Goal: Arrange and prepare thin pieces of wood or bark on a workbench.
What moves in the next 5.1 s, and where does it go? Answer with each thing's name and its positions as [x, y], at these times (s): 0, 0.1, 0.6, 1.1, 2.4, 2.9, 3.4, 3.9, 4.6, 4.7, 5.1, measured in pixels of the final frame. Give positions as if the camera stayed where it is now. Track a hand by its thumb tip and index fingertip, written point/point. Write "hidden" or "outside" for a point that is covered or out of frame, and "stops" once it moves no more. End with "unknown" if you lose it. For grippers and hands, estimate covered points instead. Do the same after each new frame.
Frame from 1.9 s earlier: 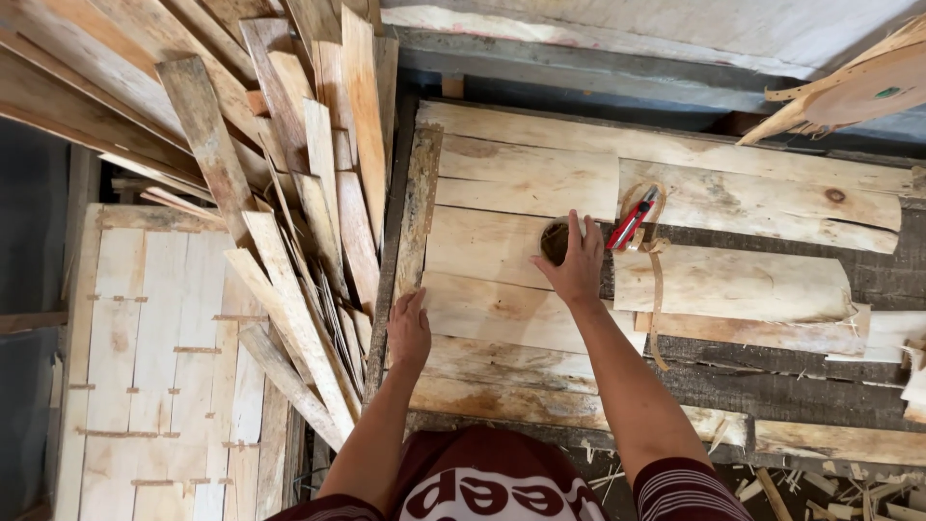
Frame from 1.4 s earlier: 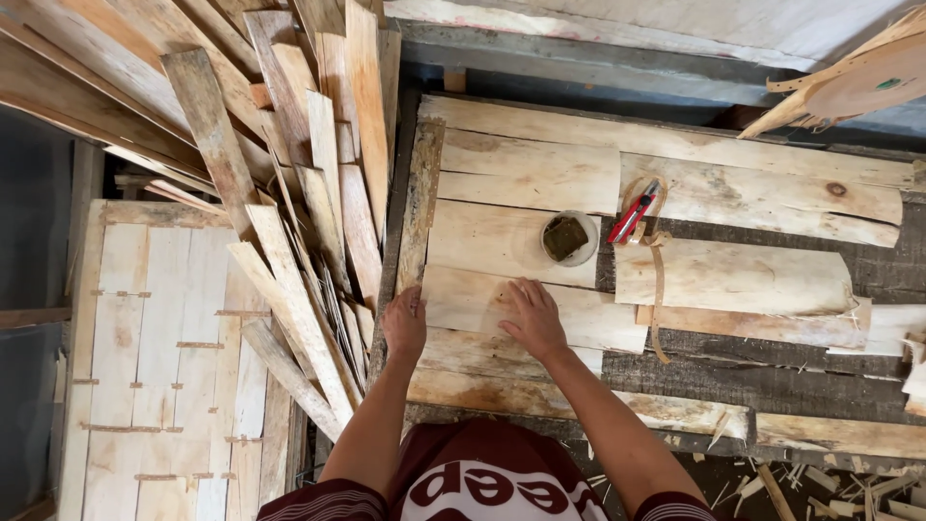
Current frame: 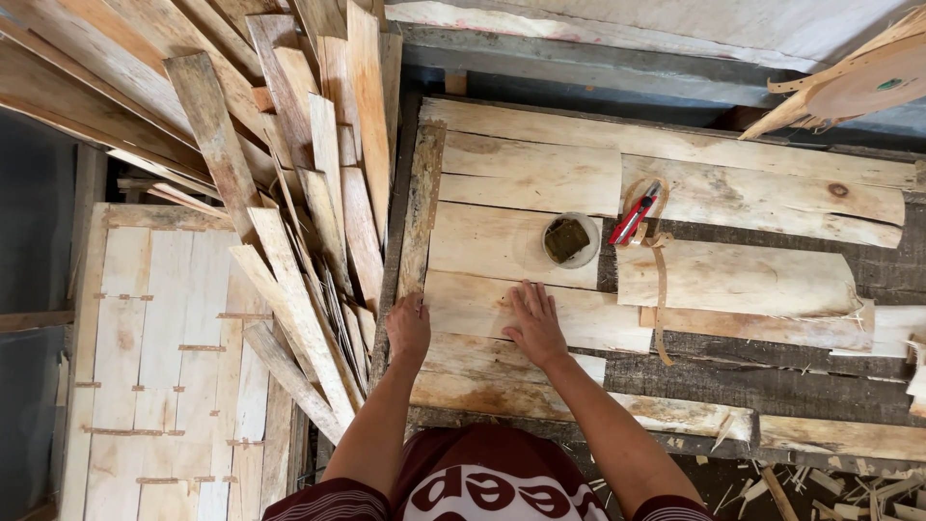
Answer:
left hand: [423, 306]/[420, 297] [424, 307]/[421, 297] [469, 324]/[468, 292] [481, 320]/[471, 276] [480, 312]/[475, 274] [481, 313]/[475, 274] [478, 312]/[473, 273] [477, 312]/[473, 273] [475, 311]/[474, 272] stops
right hand: [503, 329]/[513, 288] [501, 328]/[513, 287] [503, 326]/[514, 286] [528, 317]/[540, 286] [548, 305]/[569, 280] [563, 307]/[590, 287] [585, 314]/[624, 298] stops

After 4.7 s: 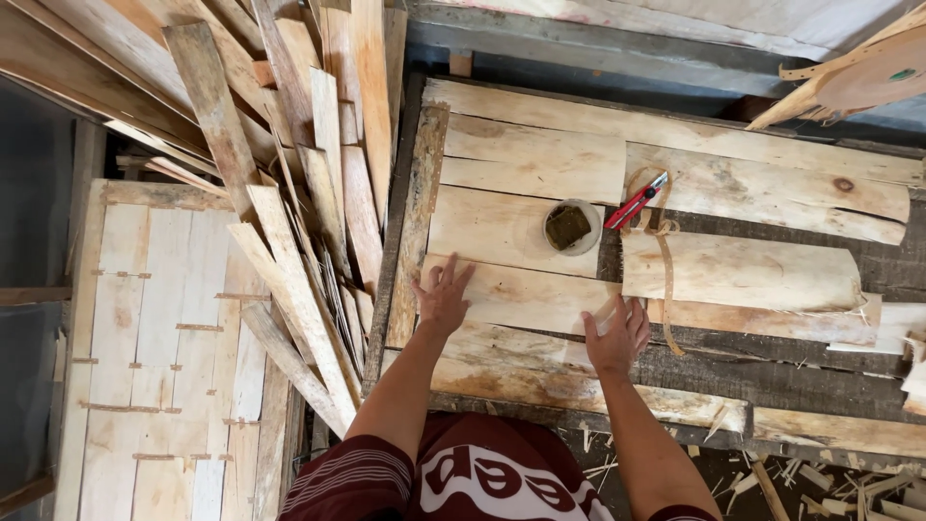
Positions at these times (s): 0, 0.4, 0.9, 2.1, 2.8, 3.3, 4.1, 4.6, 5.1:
left hand: [467, 307]/[472, 264] [466, 306]/[469, 266] [457, 309]/[464, 269] [489, 328]/[467, 268] [496, 331]/[473, 266] stops
right hand: [583, 315]/[619, 296] [584, 314]/[616, 298] [532, 315]/[539, 292] [549, 319]/[561, 294] [574, 338]/[607, 308] [574, 336]/[606, 307] [572, 337]/[605, 306] [535, 317]/[555, 285] [536, 315]/[551, 284]

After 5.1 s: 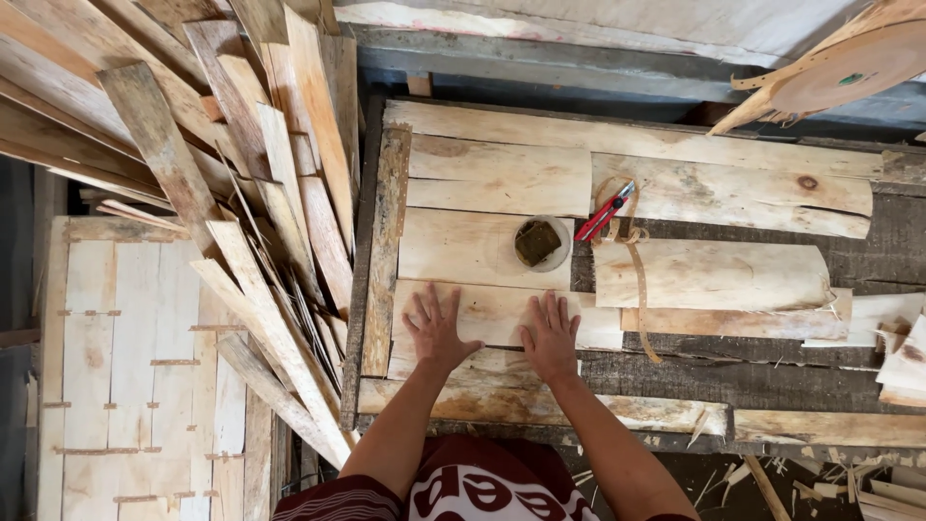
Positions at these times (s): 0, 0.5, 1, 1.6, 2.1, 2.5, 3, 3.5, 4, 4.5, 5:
long curled brown paper tape: [638, 265] [638, 265] [638, 265] [638, 265] [638, 265] [638, 265] [639, 258] [638, 237] [640, 239] [641, 227] [637, 229]
left hand: [483, 349]/[454, 287] [479, 342]/[455, 287] [476, 328]/[454, 289] [474, 323]/[453, 288] [503, 323]/[491, 297] [525, 313]/[518, 294] [548, 301]/[544, 291] [548, 296]/[544, 288] [566, 301]/[560, 292] [564, 303]/[560, 295] [581, 302]/[577, 282]
right hand: [521, 329]/[534, 296] [521, 327]/[535, 297] [520, 326]/[536, 299] [521, 326]/[535, 300] [544, 323]/[553, 301] [624, 287]/[636, 276] [639, 277]/[651, 269] [624, 259]/[627, 244] [638, 259]/[648, 247] [640, 246]/[649, 241] [638, 242]/[649, 233]

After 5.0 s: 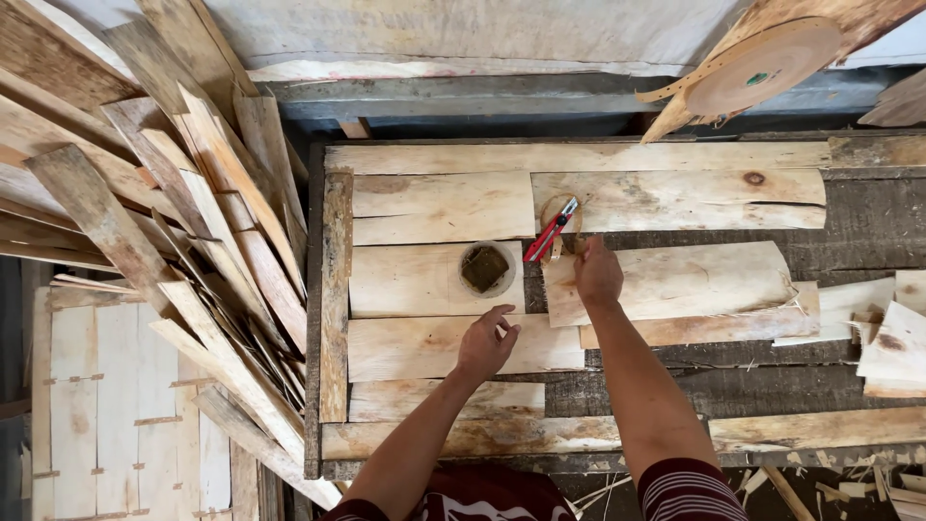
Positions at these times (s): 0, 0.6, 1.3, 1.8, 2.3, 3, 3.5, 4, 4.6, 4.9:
red utility knife: [551, 230] [551, 230] [551, 230] [554, 261] [606, 220] [635, 246] stops
long curled brown paper tape: [574, 246] [576, 256] [550, 289] [548, 293] [558, 289] [539, 295] [548, 289] [564, 275] [567, 268] [574, 269]
left hand: [518, 329]/[513, 308] [529, 309]/[525, 294] [541, 311]/[535, 314] [533, 321]/[530, 323] [527, 325]/[524, 327] [513, 322]/[516, 324] [501, 322]/[503, 326] [489, 314]/[483, 306] [509, 309]/[507, 306] [516, 320]/[508, 298]
right hand: [577, 259]/[586, 249] [580, 253]/[597, 247] [555, 299]/[556, 297] [557, 274]/[553, 252] [592, 234]/[598, 227] [558, 288]/[558, 272] [569, 289]/[560, 269] [542, 299]/[534, 296] [528, 310]/[528, 306] [535, 310]/[532, 308]

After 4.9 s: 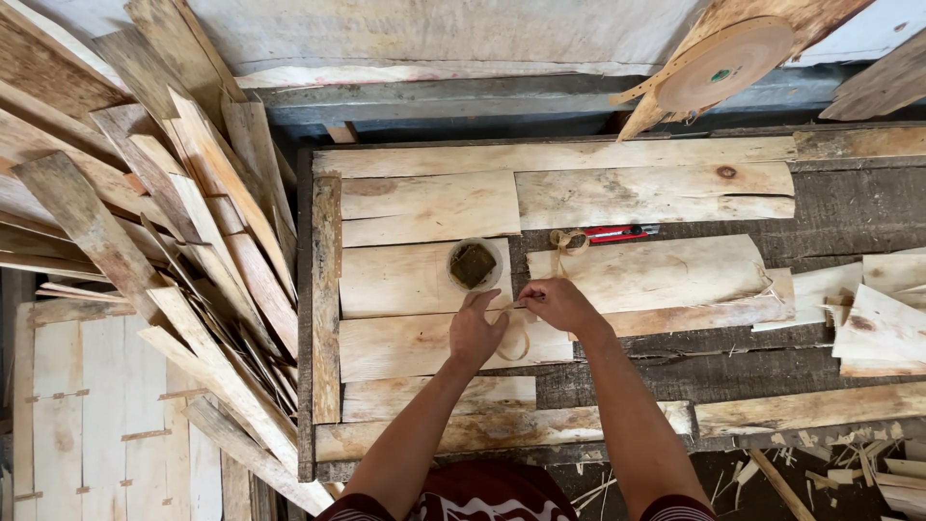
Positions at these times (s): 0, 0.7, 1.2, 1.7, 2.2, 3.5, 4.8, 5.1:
long curled brown paper tape: [560, 263] [557, 264] [564, 265] [580, 278] stops
short brown paper tape strip: hidden hidden [510, 333] [493, 338] [465, 310] [482, 264] [471, 278] [464, 287]
left hand: [506, 312]/[497, 291] [509, 310]/[506, 307] [488, 314]/[483, 302] [477, 321]/[474, 308] [459, 314]/[463, 320] [474, 277]/[473, 291] [466, 281]/[462, 300] [458, 293]/[454, 315]
right hand: [523, 303]/[521, 301] [515, 305]/[519, 306] [539, 301]/[533, 292] [485, 315]/[485, 315] [481, 299]/[483, 293] [491, 244]/[512, 234] [481, 267]/[511, 251] [473, 266]/[509, 258]

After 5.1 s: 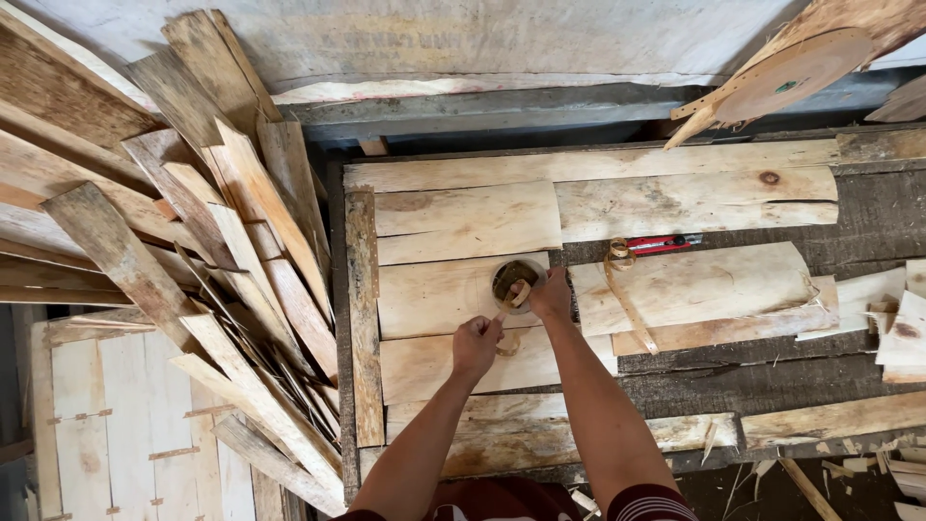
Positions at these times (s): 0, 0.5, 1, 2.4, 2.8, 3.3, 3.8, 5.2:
short brown paper tape strip: [505, 308] [495, 320] [494, 322] [486, 326] [453, 343] [406, 373] [404, 388] [379, 363]
left hand: [502, 317]/[497, 338] [476, 344]/[475, 366] [468, 354]/[463, 376] [463, 364]/[467, 377] [445, 390]/[445, 396] [403, 413]/[397, 422] [380, 377]/[375, 353] [376, 370]/[376, 354]
right hand: [511, 284]/[548, 275] [515, 285]/[538, 281] [520, 279]/[534, 280] [514, 279]/[519, 278] [462, 295]/[466, 291] [409, 330]/[414, 328] [403, 341]/[407, 336] [374, 310]/[376, 307]

